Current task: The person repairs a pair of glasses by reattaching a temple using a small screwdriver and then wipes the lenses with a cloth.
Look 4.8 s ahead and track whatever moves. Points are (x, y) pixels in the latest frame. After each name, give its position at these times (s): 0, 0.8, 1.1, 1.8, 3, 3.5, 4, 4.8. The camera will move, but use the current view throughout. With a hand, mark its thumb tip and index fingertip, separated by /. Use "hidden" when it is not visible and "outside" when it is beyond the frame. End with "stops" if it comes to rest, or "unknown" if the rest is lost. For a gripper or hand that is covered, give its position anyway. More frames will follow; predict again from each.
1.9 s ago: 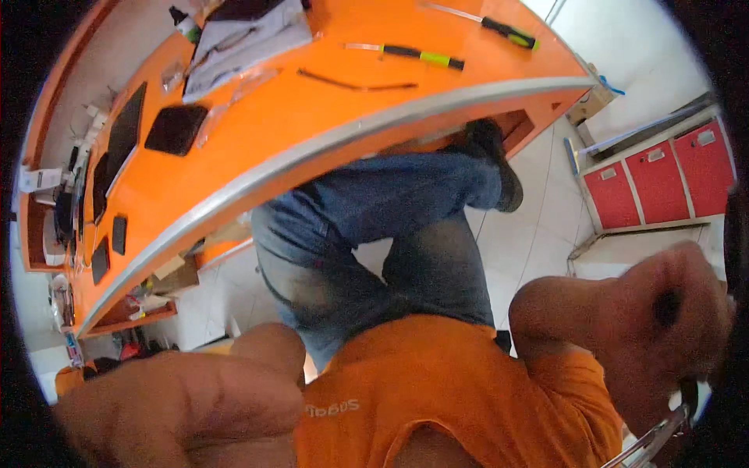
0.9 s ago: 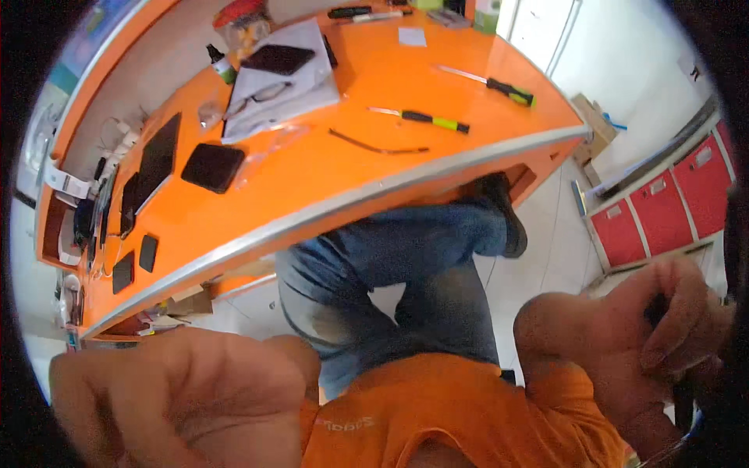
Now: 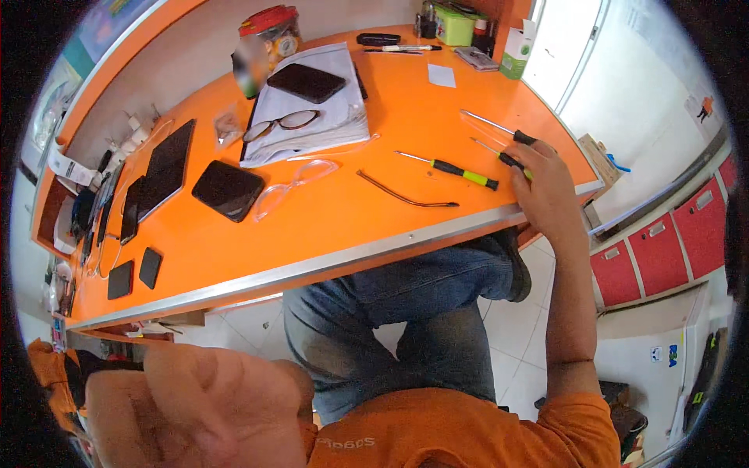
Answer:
translucent glasses with a brown temple: hidden (445, 290) (400, 348) (155, 334) (227, 216) stops
clear pinkish glasses front without temples: (293, 185) (293, 185) (293, 185) (293, 185) (355, 334) (376, 317) (380, 330) (378, 333)
left hand: outside (319, 358)/(255, 294) (339, 351)/(321, 313) (111, 355)/(110, 331) (349, 330)/(364, 308) (375, 325)/(381, 332) (379, 347)/(381, 346) (384, 359)/(383, 339)
right hand: (522, 169)/(518, 151) (535, 281)/(541, 275) (456, 315)/(453, 319) (325, 217)/(312, 198) (363, 351)/(365, 338) (424, 398)/(411, 384) (428, 384)/(426, 382) (432, 397)/(434, 386)

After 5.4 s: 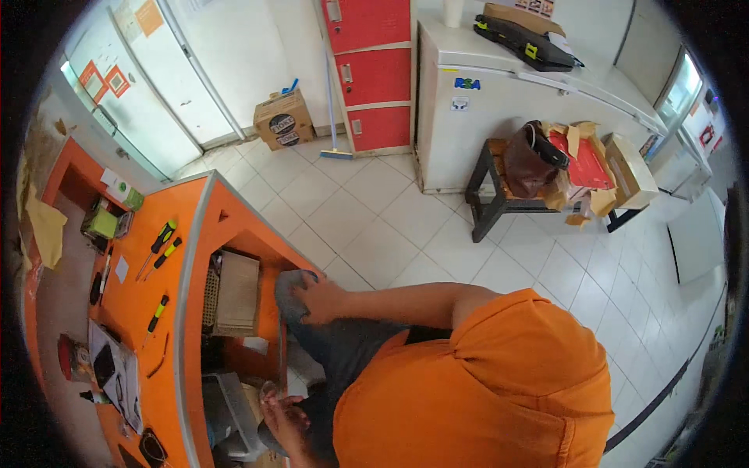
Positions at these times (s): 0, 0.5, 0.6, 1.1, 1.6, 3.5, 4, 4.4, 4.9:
clear pinkish glasses front without temples: (272, 395) hidden hidden hidden hidden outside outside outside outside
left hand: (269, 396)/(271, 387) (312, 373)/(294, 375) (316, 366)/(300, 367) (308, 351)/(291, 350) (287, 419)/(283, 431) outside outside outside outside/(310, 467)
right hand: (304, 320)/(292, 291) outside (317, 447)/(317, 444) (293, 389)/(289, 384) (273, 436)/(261, 434) unknown

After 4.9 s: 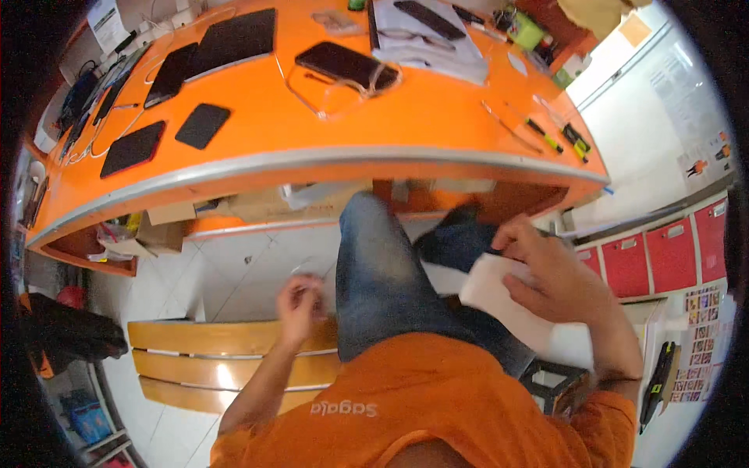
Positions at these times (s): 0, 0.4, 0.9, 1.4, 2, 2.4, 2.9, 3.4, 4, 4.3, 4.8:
clear pinkish glasses front without temples: (307, 278) (440, 289) (442, 288) (400, 250) (404, 248) (399, 254) (397, 252) (404, 224) (423, 233) (414, 252) (399, 241)
white tissue: (506, 302) (463, 276) (468, 271) (432, 251) (416, 256) (409, 261) (408, 264) (438, 241) (445, 249) (443, 248) (442, 239)
left hand: (314, 285)/(313, 285) (448, 299)/(440, 262) (442, 298)/(453, 272) (432, 262)/(425, 253) (423, 261)/(422, 256) (416, 264)/(418, 262) (419, 259)/(411, 263) (434, 232)/(419, 231) (433, 247)/(422, 229) (441, 251)/(419, 236) (433, 239)/(409, 227)
right hand: (511, 276)/(507, 238) (480, 267)/(474, 258) (480, 266)/(471, 262) (450, 261)/(447, 267) (434, 266)/(436, 269) (424, 269)/(428, 267) (423, 274)/(420, 269) (450, 257)/(443, 254) (459, 255)/(465, 247) (460, 263)/(468, 254) (451, 277)/(459, 260)

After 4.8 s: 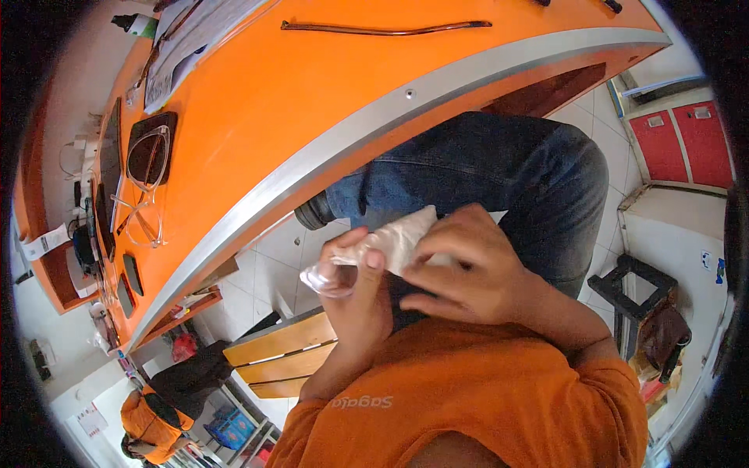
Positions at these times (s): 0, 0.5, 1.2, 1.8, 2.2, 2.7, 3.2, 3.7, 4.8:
clear pinkish glasses front without temples: (330, 276) hidden hidden hidden hidden hidden (421, 298) (429, 318) hidden
white tissue: (396, 242) (417, 286) (443, 233) (438, 206) (431, 199) (429, 240) (406, 262) (423, 286) (452, 337)
left hand: (373, 256)/(355, 232) (386, 331)/(394, 252) (426, 234)/(430, 221) (431, 215)/(433, 205) (431, 207)/(429, 197) (433, 250)/(434, 238) (404, 265)/(405, 261) (422, 298)/(416, 287) (441, 330)/(451, 327)
right hand: (420, 294)/(420, 277) (440, 279)/(445, 265) (458, 225)/(441, 225) (448, 193)/(433, 206) (438, 188)/(429, 201) (446, 231)/(447, 224) (428, 269)/(433, 281) (446, 307)/(438, 304) (470, 362)/(475, 352)

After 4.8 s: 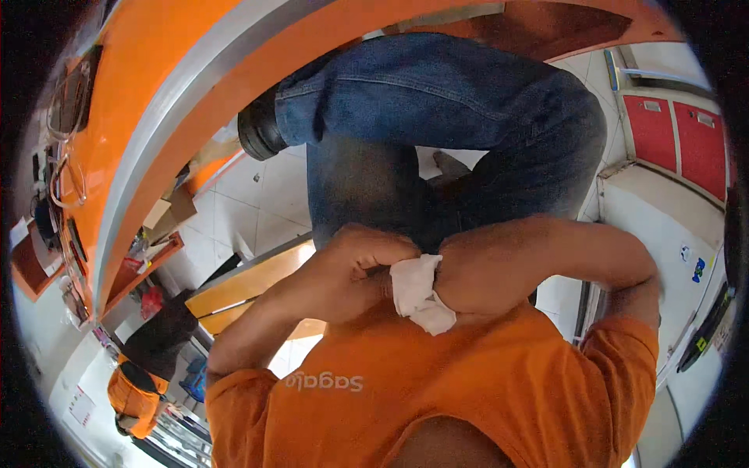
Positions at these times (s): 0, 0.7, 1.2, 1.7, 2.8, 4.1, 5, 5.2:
clear pinkish glasses front without temples: hidden (409, 275) hidden hidden hidden hidden (393, 275) (413, 259)
white tissue: (419, 290) (428, 235) (422, 229) (401, 168) (419, 245) (412, 246) (426, 245) (427, 216)
left hand: (406, 281)/(418, 279) (412, 256)/(417, 249) (417, 256)/(418, 240) (397, 194)/(396, 181) (400, 246)/(386, 243) (397, 253)/(388, 249) (390, 260)/(389, 249) (381, 227)/(393, 229)
right hand: (440, 322)/(445, 309) (437, 259)/(436, 246) (430, 224)/(407, 213) (403, 171)/(383, 157) (434, 241)/(428, 225) (439, 240)/(433, 222) (467, 255)/(458, 243) (471, 227)/(447, 227)

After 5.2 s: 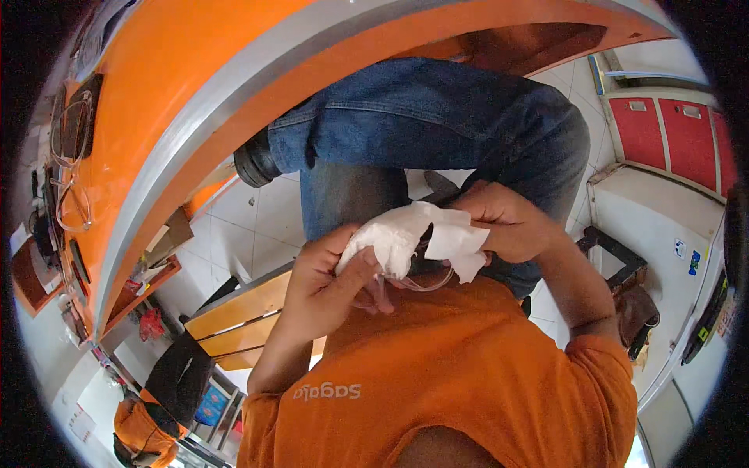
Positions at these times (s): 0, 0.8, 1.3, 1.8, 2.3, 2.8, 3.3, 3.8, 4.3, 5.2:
clear pinkish glasses front without temples: (404, 278) (390, 277) (402, 288) (401, 290) (401, 298) (366, 317) (324, 281) (322, 307) (326, 315) (388, 256)
white tissue: (415, 238) (408, 204) (415, 224) (412, 221) (414, 218) (384, 221) (377, 223) (382, 283) (382, 305) (383, 197)
left hand: (372, 250)/(384, 250) (355, 234)/(383, 234) (373, 260)/(393, 259) (364, 257)/(391, 250) (370, 272)/(386, 274) (360, 257)/(377, 269) (343, 276)/(376, 305) (357, 289)/(385, 318) (382, 280)/(413, 310) (351, 221)/(380, 223)
right hand: (457, 245)/(436, 246) (428, 218)/(405, 172) (445, 224)/(400, 203) (420, 234)/(395, 198) (427, 212)/(398, 193) (408, 247)/(381, 234) (403, 223)/(390, 216) (397, 280)/(385, 274) (397, 320)/(387, 289) (424, 211)/(409, 178)

